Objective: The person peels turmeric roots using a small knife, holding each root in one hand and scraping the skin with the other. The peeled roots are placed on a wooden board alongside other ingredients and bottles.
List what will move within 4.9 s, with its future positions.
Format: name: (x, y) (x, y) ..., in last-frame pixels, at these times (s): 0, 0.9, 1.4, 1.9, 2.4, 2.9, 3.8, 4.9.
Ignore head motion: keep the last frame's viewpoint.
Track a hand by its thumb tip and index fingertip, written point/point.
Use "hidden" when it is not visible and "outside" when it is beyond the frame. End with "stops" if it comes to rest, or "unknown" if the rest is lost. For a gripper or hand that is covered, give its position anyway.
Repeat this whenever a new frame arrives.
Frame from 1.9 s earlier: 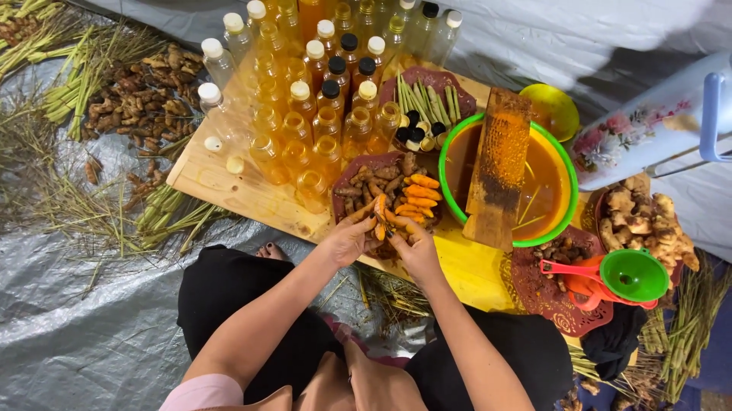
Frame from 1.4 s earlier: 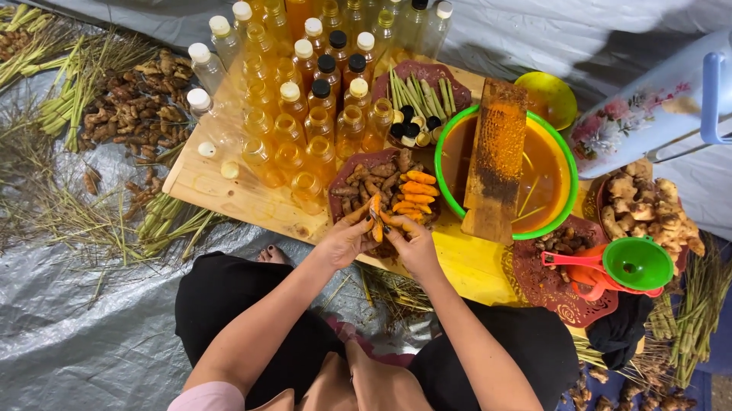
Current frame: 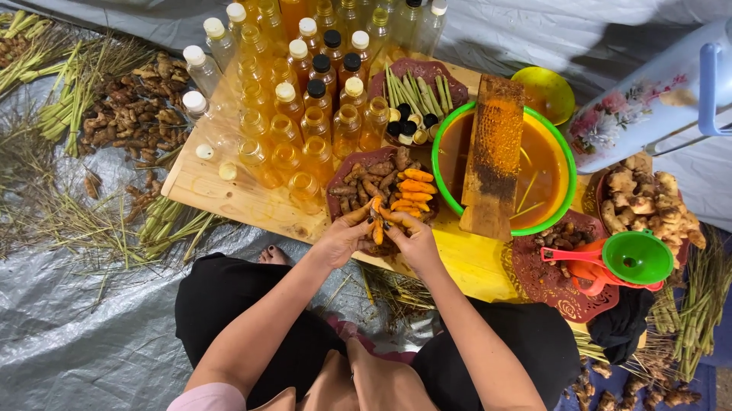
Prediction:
partly peeled turmeric root: (377, 221) (380, 228) (377, 224) (378, 228) (378, 233) (377, 230) (364, 205) (366, 207)
left hand: (373, 220)/(377, 205) (376, 227)/(381, 212) (371, 224)/(376, 210) (371, 226)/(378, 214) (374, 228)/(382, 217) (370, 226)/(379, 214) (360, 206)/(360, 189) (361, 209)/(364, 194)

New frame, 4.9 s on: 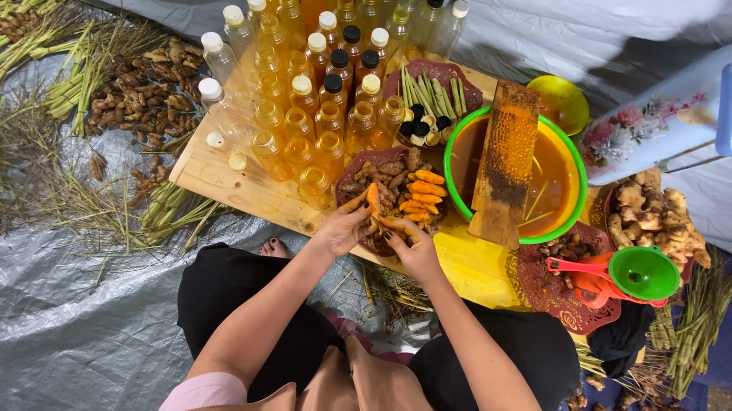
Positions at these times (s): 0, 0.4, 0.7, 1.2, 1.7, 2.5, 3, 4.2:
partly peeled turmeric root: (374, 203) (377, 207) (379, 210) (381, 210) (384, 213) (385, 214) stops
small knife: (383, 227) (385, 228) (388, 226) (389, 223) (392, 222) stops
left hand: (369, 205)/(372, 190) (371, 207)/(375, 195) (373, 209)/(378, 199) (375, 208)/(379, 200) (380, 212)/(384, 204) (381, 212)/(385, 200) (383, 216)/(387, 206) (382, 215)/(387, 206)
right hand: (389, 233)/(384, 221) (387, 235)/(383, 221) (392, 231)/(390, 226) (393, 228)/(391, 208) (393, 225)/(391, 219) (396, 227)/(393, 210) stops

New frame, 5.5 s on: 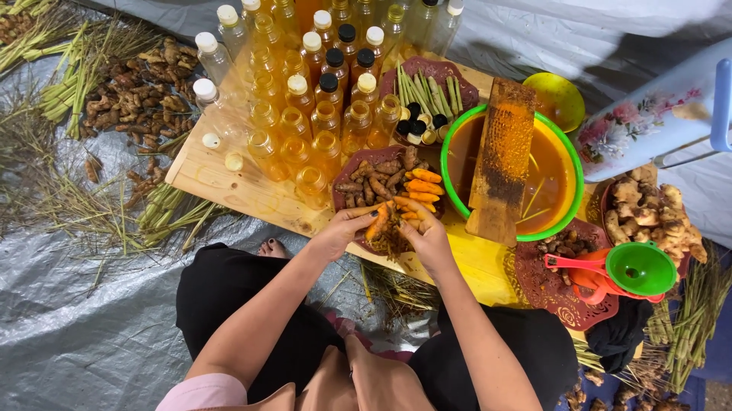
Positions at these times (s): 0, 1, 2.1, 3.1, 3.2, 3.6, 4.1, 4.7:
partly peeled turmeric root: (379, 221) (375, 226) (372, 202) (374, 206) stops
small knife: (397, 215) (391, 216) (383, 230) stops
left hand: (377, 215)/(382, 211) (371, 217)/(380, 219) (363, 203)/(369, 194) (366, 204)/(370, 199) (366, 204)/(371, 199) (372, 209)/(376, 202) (367, 202)/(369, 193) (369, 206)/(374, 199)
right hand: (403, 225)/(402, 203) (405, 223)/(399, 218) (394, 240)/(389, 221) (394, 237)/(386, 218) (392, 237)/(384, 220) (395, 232)/(389, 216) (399, 234)/(389, 211) (397, 237)/(393, 219)

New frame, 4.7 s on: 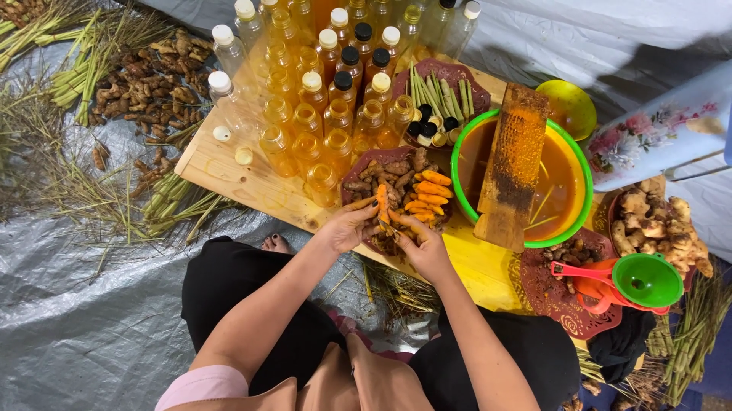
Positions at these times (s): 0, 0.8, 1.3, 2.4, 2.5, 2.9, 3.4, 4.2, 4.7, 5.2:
partly peeled turmeric root: (383, 205) (385, 212) (387, 216) (390, 220) (391, 221) (392, 217) (392, 221) stops
small knife: (390, 228) (390, 226) (390, 223) (394, 221) (396, 221) (398, 218) stops
left hand: (375, 204)/(381, 198) (378, 210)/(383, 204) (380, 214)/(386, 207) (384, 218)/(389, 211) (385, 219)/(391, 212) (386, 213)/(390, 204) (385, 217)/(391, 209) stops
right hand: (403, 236)/(399, 218) (402, 233)/(397, 225) (400, 226)/(398, 231) (401, 227)/(398, 226) (403, 225)/(398, 224) (403, 223)/(406, 201) (404, 227)/(404, 210) (403, 226)/(402, 215) (405, 221)/(405, 207) (407, 224)/(403, 215)

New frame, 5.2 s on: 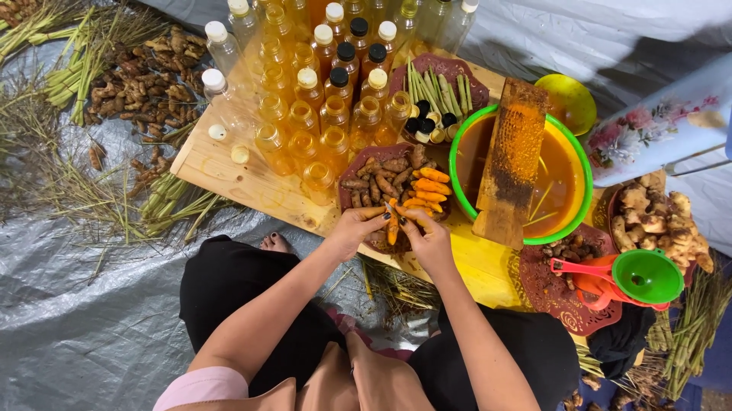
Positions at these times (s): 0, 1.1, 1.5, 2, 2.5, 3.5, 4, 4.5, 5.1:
partly peeled turmeric root: (393, 221) (377, 198) (378, 198) (378, 200) (381, 205) (387, 216) stops
left hand: (388, 219)/(389, 211) (369, 196)/(371, 179) (369, 197)/(373, 182) (370, 199)/(374, 185) (373, 201)/(377, 188) (381, 209)/(388, 197) stops

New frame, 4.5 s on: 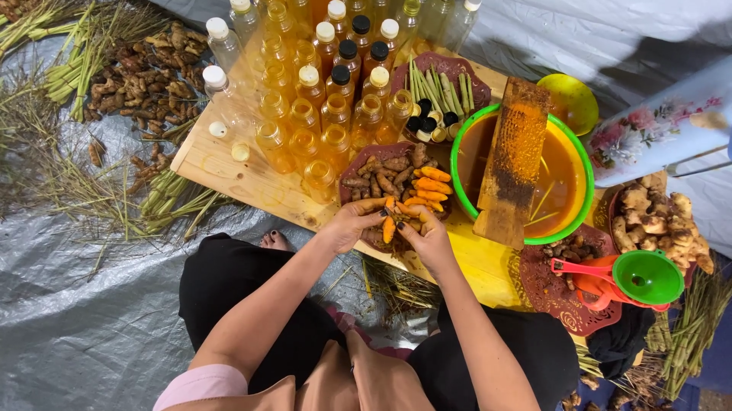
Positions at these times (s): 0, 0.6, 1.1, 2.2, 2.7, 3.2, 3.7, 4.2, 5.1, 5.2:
partly peeled turmeric root: (389, 220) (386, 216) (389, 219) (380, 201) (379, 202) (380, 203) (381, 207) stops
small knife: (396, 218) (394, 226) (396, 224) (387, 224) (385, 223) (385, 220) (388, 221) (391, 219) (382, 223) (382, 223)
left hand: (384, 214)/(389, 202) (380, 211)/(387, 198) (383, 213)/(388, 200) (370, 198)/(375, 186) (371, 198)/(375, 186) (372, 199)/(376, 188) (378, 203)/(381, 191) (378, 211)/(385, 199) (373, 198)/(375, 192) (374, 201)/(375, 195)

